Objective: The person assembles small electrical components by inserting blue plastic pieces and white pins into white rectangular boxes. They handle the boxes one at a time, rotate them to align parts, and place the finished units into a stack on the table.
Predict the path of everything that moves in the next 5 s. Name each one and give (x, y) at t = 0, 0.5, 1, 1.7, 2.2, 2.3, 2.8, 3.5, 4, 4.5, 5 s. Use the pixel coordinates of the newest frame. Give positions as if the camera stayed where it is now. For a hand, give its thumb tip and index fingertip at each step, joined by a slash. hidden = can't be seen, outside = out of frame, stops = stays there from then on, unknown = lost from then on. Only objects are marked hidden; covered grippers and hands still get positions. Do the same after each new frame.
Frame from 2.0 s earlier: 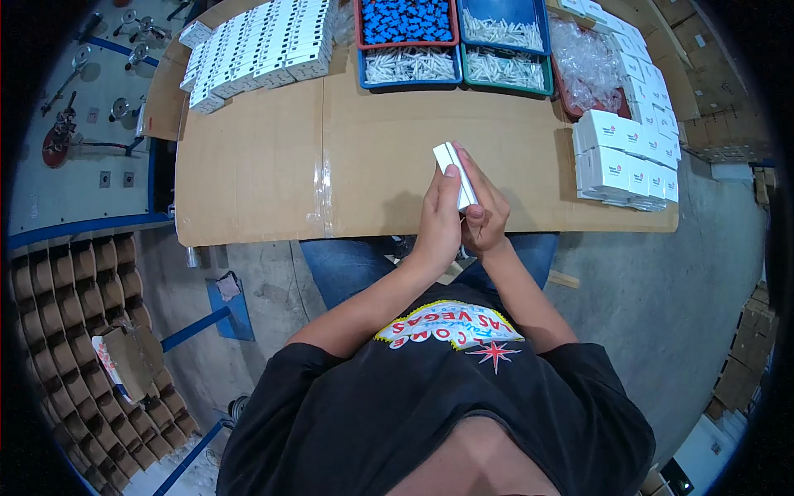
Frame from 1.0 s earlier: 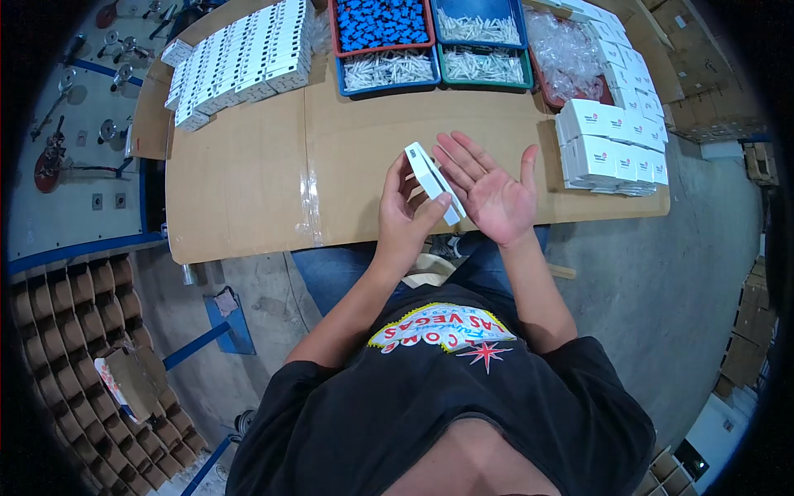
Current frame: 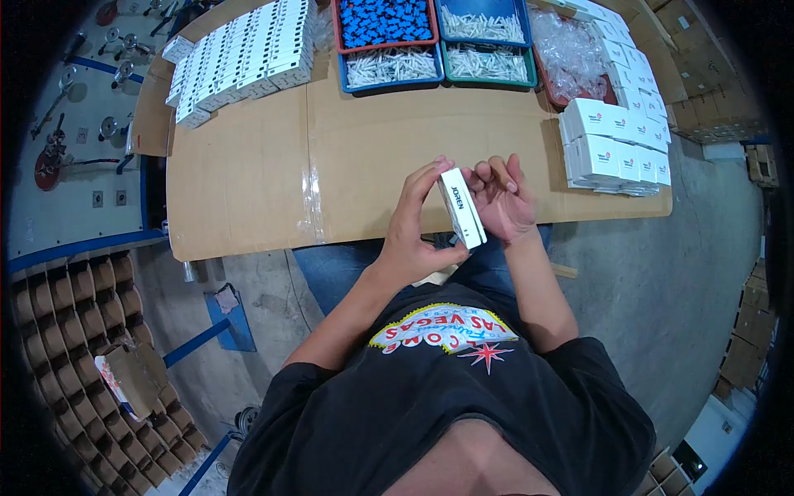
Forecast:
white square plastic box base: (460, 208) (465, 211) (466, 211) (453, 198) (450, 198) (451, 198) (431, 189) (440, 188) (428, 203) (429, 215) (427, 219)
white square cover plate: (473, 207) (479, 213) (481, 212) (465, 195) (462, 193) (463, 194) (442, 184) (452, 184) hidden hidden hidden
left hand: (463, 244)/(443, 165) (466, 244)/(452, 170) (467, 243)/(453, 169) (468, 236)/(432, 161) (465, 235)/(425, 162) (465, 233)/(426, 161) (430, 185)/(427, 176) (451, 224)/(426, 153) (457, 236)/(410, 165) (460, 247)/(407, 176) (463, 251)/(409, 179)
right hand: (519, 153)/(518, 189) (521, 150)/(524, 197) (525, 151)/(525, 198) (511, 154)/(512, 191) (504, 156)/(505, 190) (505, 156)/(501, 186) (444, 187)/(435, 172) (442, 198)/(439, 159) (448, 198)/(420, 200) (450, 204)/(421, 214) (450, 208)/(419, 204)

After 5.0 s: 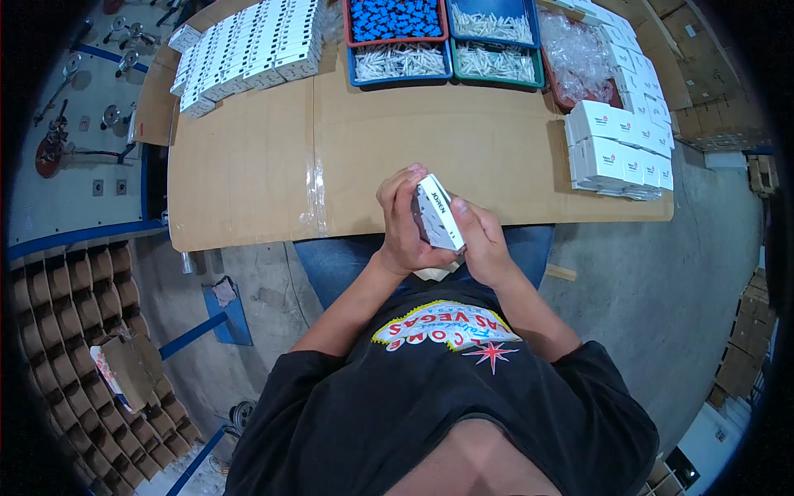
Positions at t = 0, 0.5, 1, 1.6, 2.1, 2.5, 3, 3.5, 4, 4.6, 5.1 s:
white square plastic box base: (435, 213) (437, 174) (439, 188) (429, 178) (403, 172) (405, 171) (408, 152) stops
white square cover plate: hidden (447, 171) (464, 177) (462, 164) (467, 168) (468, 169) (473, 150) stops
left hand: (469, 247)/(419, 172) (465, 201)/(424, 144) (462, 204)/(425, 153) (424, 172)/(423, 146) (401, 164)/(375, 150) (417, 189)/(375, 155) (416, 179)/(379, 146) (421, 180)/(380, 149) (420, 180)/(381, 149) (414, 183)/(378, 148) (415, 188)/(378, 153)
right hand: (459, 203)/(427, 198) (460, 204)/(451, 163) (475, 198)/(463, 164) (487, 169)/(466, 154) (481, 161)/(482, 156) (465, 191)/(475, 168) (466, 176)/(478, 155) (465, 177)/(478, 157) (464, 177)/(477, 158) (476, 171)/(487, 153) (597, 35)/(597, 43)

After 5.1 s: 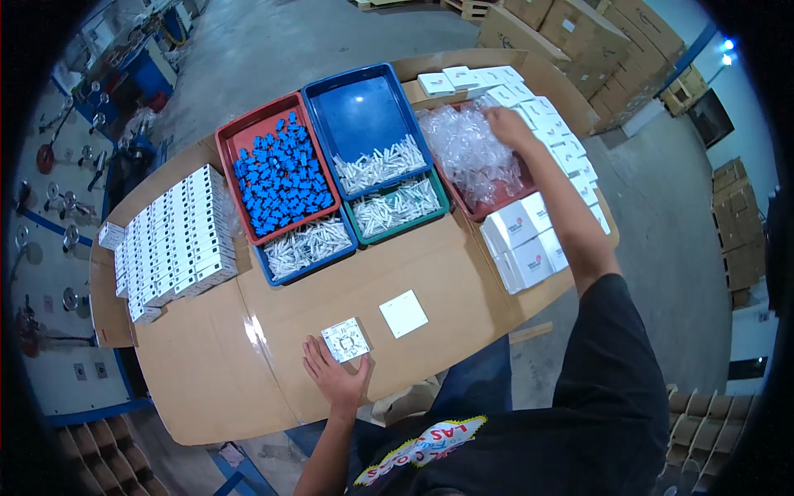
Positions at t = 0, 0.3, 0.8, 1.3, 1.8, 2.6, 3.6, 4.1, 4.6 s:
small clear plastic bag: hidden hidden hidden (481, 98) (481, 196) (371, 360) (377, 360) (367, 357) (369, 355)
left hand: (364, 357)/(318, 339) (365, 360)/(319, 341) (365, 360)/(319, 342) (366, 357)/(319, 340) (344, 353)/(321, 340) (345, 355)/(367, 355) (375, 360)/(372, 360) (382, 366)/(375, 365) (345, 358)/(355, 350)
right hand: (481, 112)/(485, 118) (480, 81)/(484, 101) (468, 95)/(485, 105) (488, 99)/(489, 92) (490, 186)/(481, 182) (390, 357)/(381, 355) (387, 360)/(383, 352) (385, 353)/(381, 345) (390, 357)/(385, 343)

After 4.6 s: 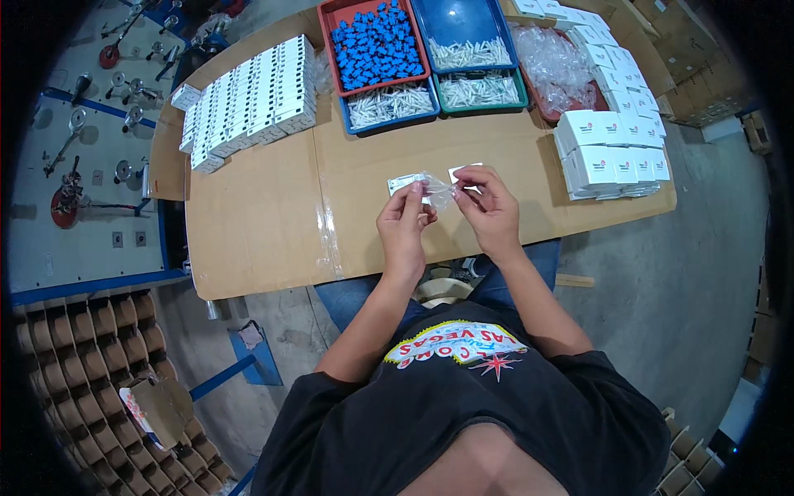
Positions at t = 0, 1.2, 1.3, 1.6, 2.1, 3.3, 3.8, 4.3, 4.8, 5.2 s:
small clear plastic bag: (437, 190) (436, 202) (436, 202) (441, 209) (438, 208) (429, 204) (379, 201) stops
left hand: (413, 187)/(423, 185) (422, 191)/(425, 189) (422, 192)/(425, 189) (430, 194)/(433, 190) (425, 194)/(429, 192) (441, 226)/(429, 188) (390, 199)/(377, 188) stops
right hand: (456, 196)/(456, 177) (451, 208)/(447, 198) (450, 209)/(446, 199) (451, 210)/(441, 206) (449, 206)/(441, 206) (450, 198)/(438, 198) (450, 207)/(443, 209) (423, 145)/(422, 139) (402, 113)/(397, 107) (399, 103)/(399, 99)

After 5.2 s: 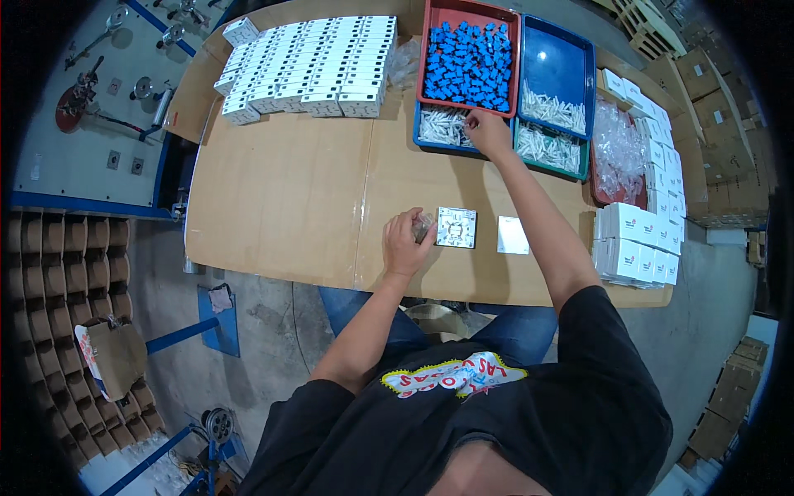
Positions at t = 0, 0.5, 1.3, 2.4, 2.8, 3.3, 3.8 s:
small clear plastic bag: (422, 226) (434, 238) (459, 262) (463, 272) stops
small metal screw: hidden (486, 121) (514, 239) (465, 281) (462, 277) hidden hidden
right hand: (468, 128)/(469, 124) (483, 122)/(485, 121) (512, 239)/(515, 232) (464, 251)/(450, 256) (463, 247)/(452, 249) (518, 202)/(515, 202) (576, 132)/(577, 129)

